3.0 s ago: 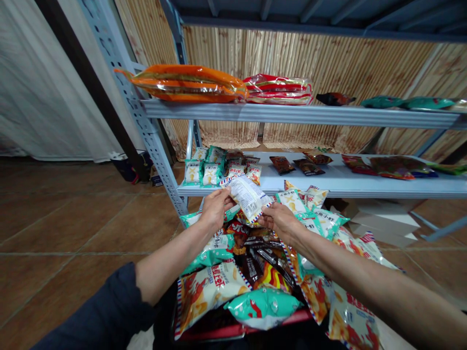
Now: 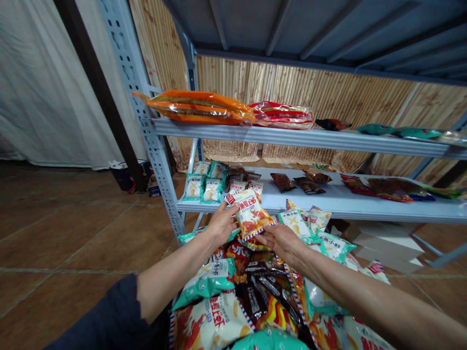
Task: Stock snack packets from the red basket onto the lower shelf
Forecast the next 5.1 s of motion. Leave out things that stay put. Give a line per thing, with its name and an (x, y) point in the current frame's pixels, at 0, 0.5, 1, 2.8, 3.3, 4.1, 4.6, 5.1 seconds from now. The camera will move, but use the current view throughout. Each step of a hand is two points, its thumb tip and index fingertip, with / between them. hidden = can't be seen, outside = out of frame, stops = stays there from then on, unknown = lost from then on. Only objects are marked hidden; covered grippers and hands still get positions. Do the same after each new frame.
white and orange snack packet with striped edges: (250, 213) (251, 216) (252, 220) (239, 183) stops
left hand: (242, 204)/(237, 202) (246, 203)/(244, 198) (246, 197)/(245, 202) (236, 183)/(232, 180) (235, 184)/(230, 182) (235, 191)/(232, 181) (264, 219)/(269, 221) (272, 228)/(275, 226)
right hand: (262, 226)/(263, 224) (256, 203)/(255, 208) (253, 206)/(251, 210) (240, 186)/(242, 185) (241, 186)/(244, 184) unknown

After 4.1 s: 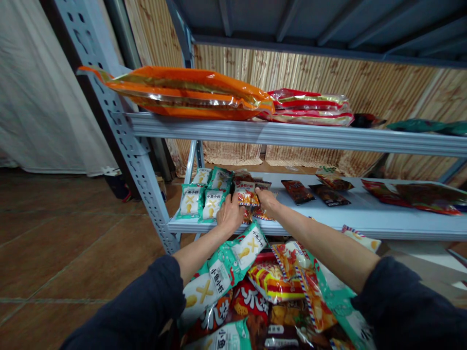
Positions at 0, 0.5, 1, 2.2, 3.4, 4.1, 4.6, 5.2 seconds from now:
white and orange snack packet with striped edges: (320, 227) (320, 227) (320, 227) (320, 227) (334, 239) (328, 238) (327, 236) (330, 223)
cream snack packet with red lettering: (362, 239) (362, 239) (362, 239) (358, 246) (370, 240) (365, 242) (364, 242) (355, 252)
left hand: (243, 208)/(239, 193) (290, 255)/(297, 257) (303, 269)/(304, 264) (383, 309)/(375, 286) (335, 232)/(331, 226) (322, 236)/(329, 231) (316, 225)/(321, 223) (318, 215)/(314, 215)

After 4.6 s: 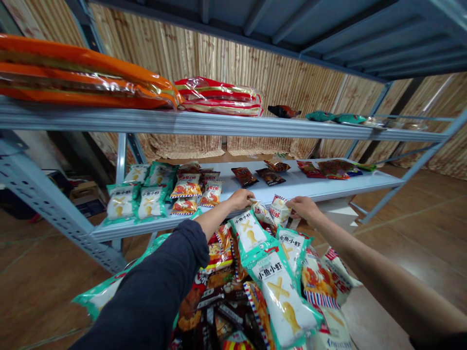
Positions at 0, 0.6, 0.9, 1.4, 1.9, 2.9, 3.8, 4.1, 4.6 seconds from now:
white and orange snack packet with striped edges: (262, 212) (262, 201) (257, 194) (253, 197) (233, 205) (205, 245) (194, 267) (193, 272) (194, 276)
cream snack packet with red lettering: (279, 211) (273, 220) (270, 217) (268, 216) (267, 224) stops
left hand: (251, 205)/(255, 203) (250, 196)/(247, 197) (248, 191)/(244, 192) (243, 194)/(239, 195) (223, 203)/(220, 204) (190, 255)/(187, 267) (194, 269)/(198, 252) (188, 272)/(194, 257) (185, 281)/(193, 262)
right hand: (286, 205)/(287, 207) (279, 206)/(281, 209) (274, 208)/(277, 212) (273, 211)/(275, 204) (250, 199)/(248, 184) (220, 209)/(218, 213) (195, 227)/(200, 232) (197, 231)/(200, 228) (208, 226)/(208, 237)

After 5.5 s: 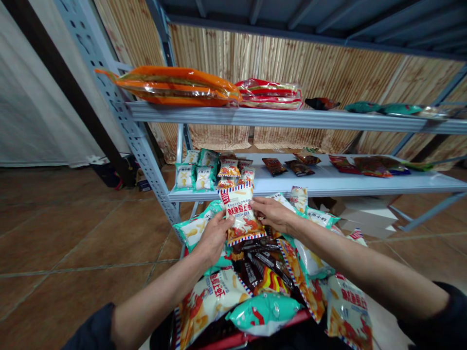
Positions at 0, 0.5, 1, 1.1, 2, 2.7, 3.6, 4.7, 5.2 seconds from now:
white and orange snack packet with striped edges: (242, 214) (242, 216) (232, 206) (234, 205) (230, 207) (230, 208) (235, 207) (246, 214) (245, 211)
left hand: (239, 217)/(237, 207) (235, 210)/(236, 210) (225, 199)/(224, 201) (226, 197)/(225, 200) (221, 200)/(221, 198) (221, 200)/(221, 198) (224, 199)/(226, 200) (236, 201)/(239, 205) (236, 198)/(238, 202)
right hand: (248, 203)/(248, 206) (247, 207)/(246, 206) (245, 216)/(247, 213) (243, 220)/(245, 221) (250, 212)/(251, 216) (252, 217)/(254, 220) (249, 216)/(254, 217) (246, 234)/(248, 234) (246, 228)/(246, 228)

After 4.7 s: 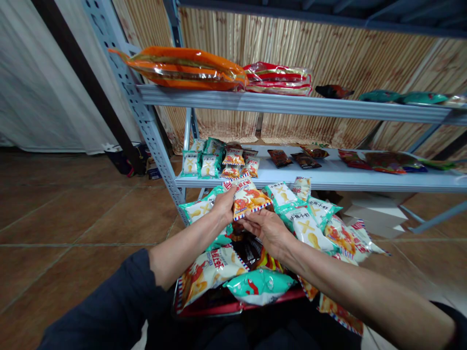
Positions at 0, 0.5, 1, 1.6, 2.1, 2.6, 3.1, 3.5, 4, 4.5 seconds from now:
white and orange snack packet with striped edges: (247, 196) (246, 194) (247, 192) (250, 195) (253, 190) (257, 187) (259, 181) (250, 186) (245, 191) (260, 201)
left hand: (239, 185)/(241, 189) (239, 182)/(240, 186) (241, 182)/(242, 185) (241, 185)/(241, 188) (244, 181)/(244, 184) (250, 180)/(240, 177) (253, 177)/(252, 179) (256, 175)/(257, 181) (242, 177)/(248, 178) (260, 188)/(261, 183)
right hand: (245, 213)/(247, 214) (246, 207)/(246, 208) (251, 202)/(252, 203) (254, 207)/(260, 210) (259, 205)/(264, 205) (265, 201)/(264, 199) unknown

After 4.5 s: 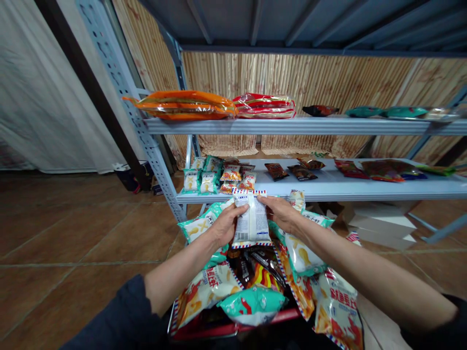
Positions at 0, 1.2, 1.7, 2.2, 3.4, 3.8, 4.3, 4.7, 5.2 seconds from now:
white and orange snack packet with striped edges: (251, 218) (248, 241) (251, 236) (247, 230) (251, 234) (250, 235) (249, 232) (249, 230) (244, 226)
left hand: (249, 207)/(252, 200) (247, 241)/(249, 232) (251, 239)/(251, 230) (243, 232)/(245, 223) (249, 248)/(248, 233) (247, 247)/(247, 234) (244, 250)/(244, 235) (244, 251)/(243, 235) (240, 242)/(238, 228)
right hand: (256, 198)/(255, 202) (260, 215)/(260, 218) (261, 213)/(262, 215) (258, 208)/(259, 211) (259, 208)/(261, 210) (258, 209)/(262, 210) (260, 206)/(263, 206) (258, 205)/(261, 206) (254, 204)/(253, 207)

